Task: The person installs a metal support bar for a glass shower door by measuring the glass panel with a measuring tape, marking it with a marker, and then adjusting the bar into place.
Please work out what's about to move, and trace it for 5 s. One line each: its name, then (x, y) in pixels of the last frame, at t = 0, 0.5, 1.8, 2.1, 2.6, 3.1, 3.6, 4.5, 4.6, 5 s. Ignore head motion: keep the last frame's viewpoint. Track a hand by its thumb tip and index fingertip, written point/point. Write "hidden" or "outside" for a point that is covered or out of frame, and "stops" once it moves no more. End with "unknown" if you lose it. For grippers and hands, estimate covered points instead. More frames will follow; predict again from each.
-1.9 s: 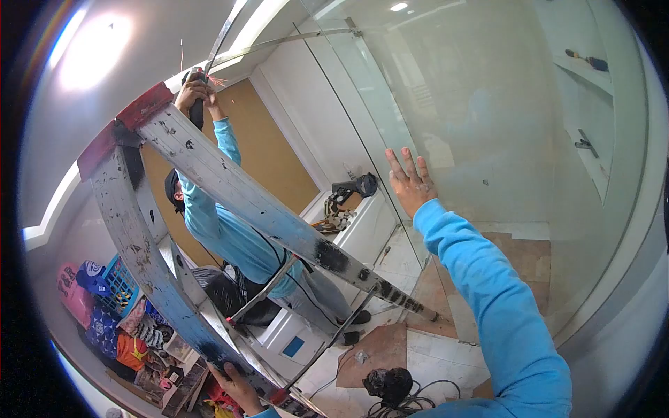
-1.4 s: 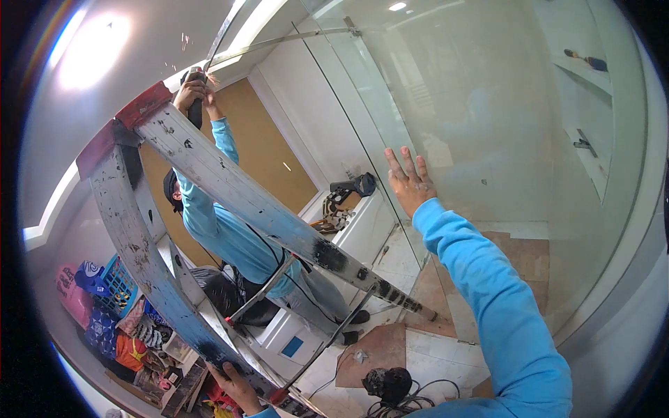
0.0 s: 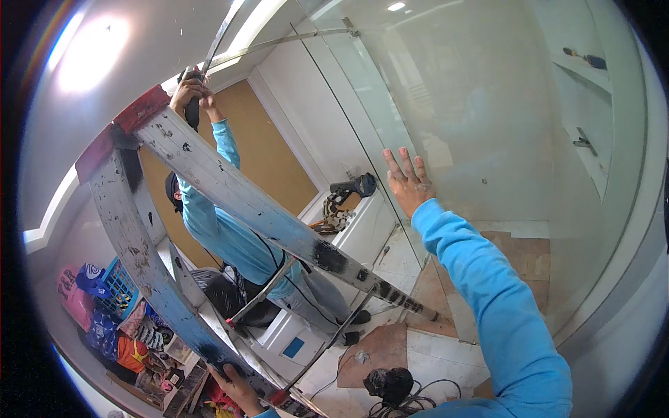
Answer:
right hand: (398, 177)/(399, 177) (400, 178)/(401, 177) (398, 177)/(399, 177) (394, 177)/(390, 173) (396, 181)/(395, 180) (399, 186)/(391, 181) (395, 187)/(391, 183) (418, 192)/(413, 188) stops

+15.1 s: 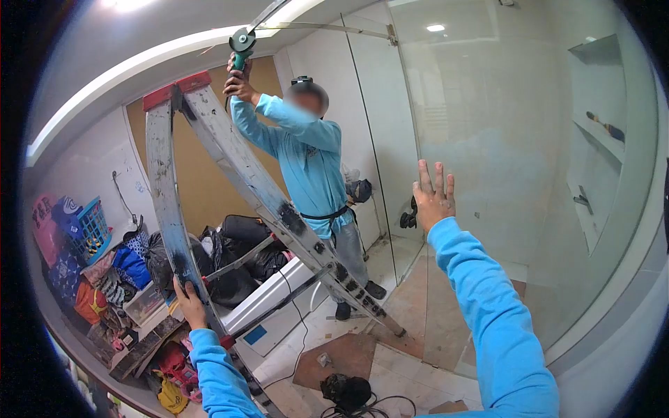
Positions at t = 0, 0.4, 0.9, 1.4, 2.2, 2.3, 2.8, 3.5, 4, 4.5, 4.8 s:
left hand: (187, 282)/(176, 274) (187, 282)/(178, 274) (202, 280)/(176, 277) stops

